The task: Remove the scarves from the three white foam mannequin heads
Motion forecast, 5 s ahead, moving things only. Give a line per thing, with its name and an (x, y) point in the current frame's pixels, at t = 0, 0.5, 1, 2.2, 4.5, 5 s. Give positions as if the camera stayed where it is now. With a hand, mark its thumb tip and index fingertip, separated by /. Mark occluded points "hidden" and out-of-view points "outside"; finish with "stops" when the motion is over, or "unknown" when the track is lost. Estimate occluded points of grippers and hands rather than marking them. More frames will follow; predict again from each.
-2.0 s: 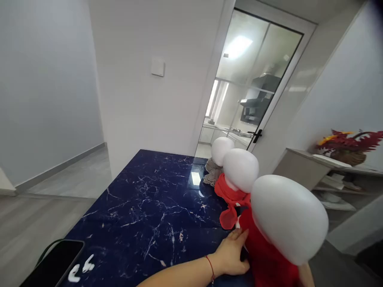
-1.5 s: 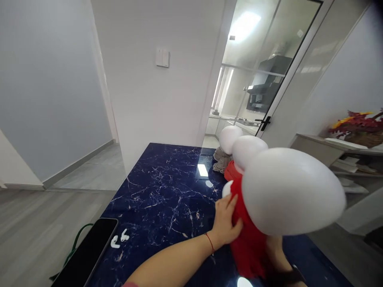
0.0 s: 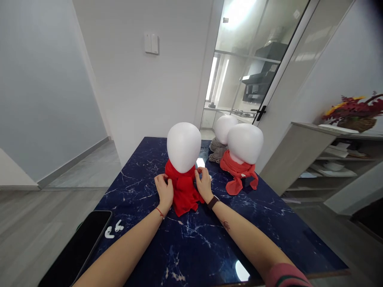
bright red scarf: (183, 190) (184, 189) (184, 189) (189, 184) (178, 177) (219, 190)
left hand: (168, 180)/(169, 176) (171, 184)/(176, 180) (171, 185)/(175, 179) (178, 183)/(179, 182) (180, 184)/(167, 169) (180, 184)/(170, 172)

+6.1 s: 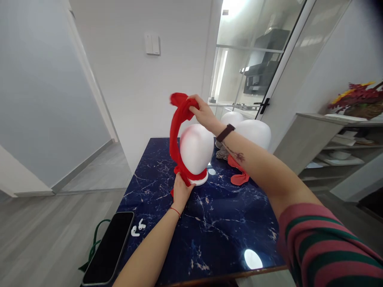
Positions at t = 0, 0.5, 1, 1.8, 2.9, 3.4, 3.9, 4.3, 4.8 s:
white foam mannequin head: (196, 151) (196, 151) (196, 151) hidden (153, 138) (154, 138) (154, 131) stops
bright red scarf: (175, 143) (233, 188) (216, 188) (215, 188) (185, 180) (186, 156) (185, 145) stops
left hand: (194, 184)/(183, 171) (191, 181)/(182, 171) (179, 181)/(176, 170) unknown
right hand: (190, 106)/(187, 102) (243, 163)/(242, 157) (218, 183)/(217, 181) (218, 182)/(214, 179) (194, 181)/(190, 170) (188, 158)/(187, 152) (193, 174)/(188, 162) (217, 195)/(212, 190) (218, 189)/(213, 188)

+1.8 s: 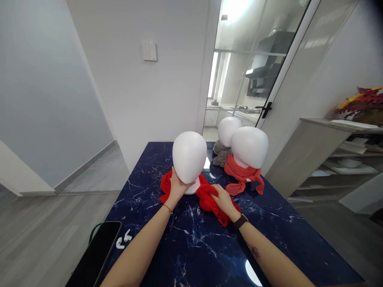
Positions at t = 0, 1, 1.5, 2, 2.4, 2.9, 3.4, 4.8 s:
white foam mannequin head: hidden (146, 145) (148, 144) (150, 136) (152, 133) stops
white foam mannequin head: (249, 148) (249, 148) (249, 148) (249, 148) (249, 148) (249, 148) (249, 148) (229, 146)
bright red scarf: (208, 198) (177, 189) (181, 162) (170, 152) stops
coral scarf: (243, 175) (243, 175) (243, 175) (243, 175) (243, 175) (243, 175) (243, 175) (210, 173)
right hand: (212, 192)/(208, 188) (186, 191)/(182, 179) (183, 165)/(182, 158) (186, 182)/(181, 170) (210, 206)/(204, 200) (210, 200)/(205, 199) (259, 169)/(269, 168) (230, 169)/(231, 169)

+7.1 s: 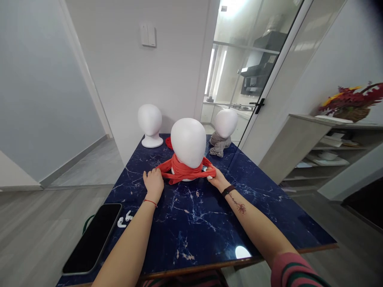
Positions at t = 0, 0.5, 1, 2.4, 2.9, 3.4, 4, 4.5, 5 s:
white foam mannequin head: (189, 144) (189, 144) (189, 144) (188, 146) (188, 143) (141, 132) (135, 139) (141, 139) (140, 138)
coral scarf: (186, 173) (186, 175) (187, 176) (225, 191) (210, 185) (204, 166) (180, 170) (176, 162) (179, 160)
left hand: (157, 174)/(160, 172) (165, 177)/(168, 178) (173, 178)/(173, 167) (185, 176)/(173, 161) (193, 162)/(182, 150) (146, 156)/(138, 146) (145, 158)/(136, 150) (146, 158)/(139, 149) unknown
right hand: (209, 165)/(212, 168) (208, 162)/(202, 169) (214, 164)/(212, 163) (255, 148)/(252, 148) (211, 186)/(208, 177) (225, 152)/(224, 149) (182, 163)/(177, 160) (172, 166)/(172, 152) (186, 169)/(183, 160)

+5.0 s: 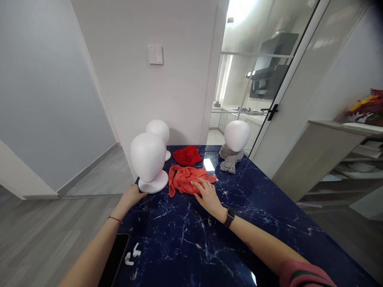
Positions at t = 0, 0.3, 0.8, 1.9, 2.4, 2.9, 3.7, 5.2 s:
white foam mannequin head: (236, 137) (236, 137) (236, 137) (236, 137) (238, 138) (228, 169) (212, 185) (212, 185)
coral scarf: (188, 179) (188, 178) (189, 174) (180, 172) stops
gray scarf: (230, 159) (230, 159) (230, 159) (229, 159) (235, 161) (238, 208) (242, 218) (212, 223)
right hand: (196, 192)/(193, 181) (200, 192)/(196, 186) (197, 187)/(193, 184) (238, 152)/(236, 154) (244, 155)/(243, 156) (243, 193)/(241, 193) (247, 200)/(241, 198) (223, 204)/(221, 196)

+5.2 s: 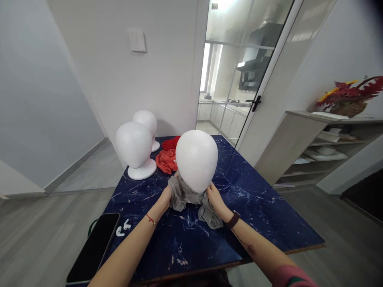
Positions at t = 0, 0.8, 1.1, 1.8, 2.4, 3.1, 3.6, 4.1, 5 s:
gray scarf: (193, 198) (175, 194) (172, 217) (210, 203) (210, 198) (180, 199) (152, 228) (236, 238) (226, 208)
left hand: (176, 177)/(183, 175) (165, 192)/(167, 182) (161, 194)/(167, 187) (166, 196)/(168, 181) (169, 204)/(178, 188) (161, 199)/(166, 192) (169, 190)/(167, 186) (165, 195)/(169, 184) (195, 187)/(182, 170)
right hand: (204, 183)/(203, 177) (168, 123)/(164, 120) (191, 210)/(183, 202) (217, 210)/(220, 196) (219, 205)/(218, 201) (195, 136)/(196, 136) (160, 227)/(153, 226) (269, 194)/(264, 187) (221, 209)/(214, 197)

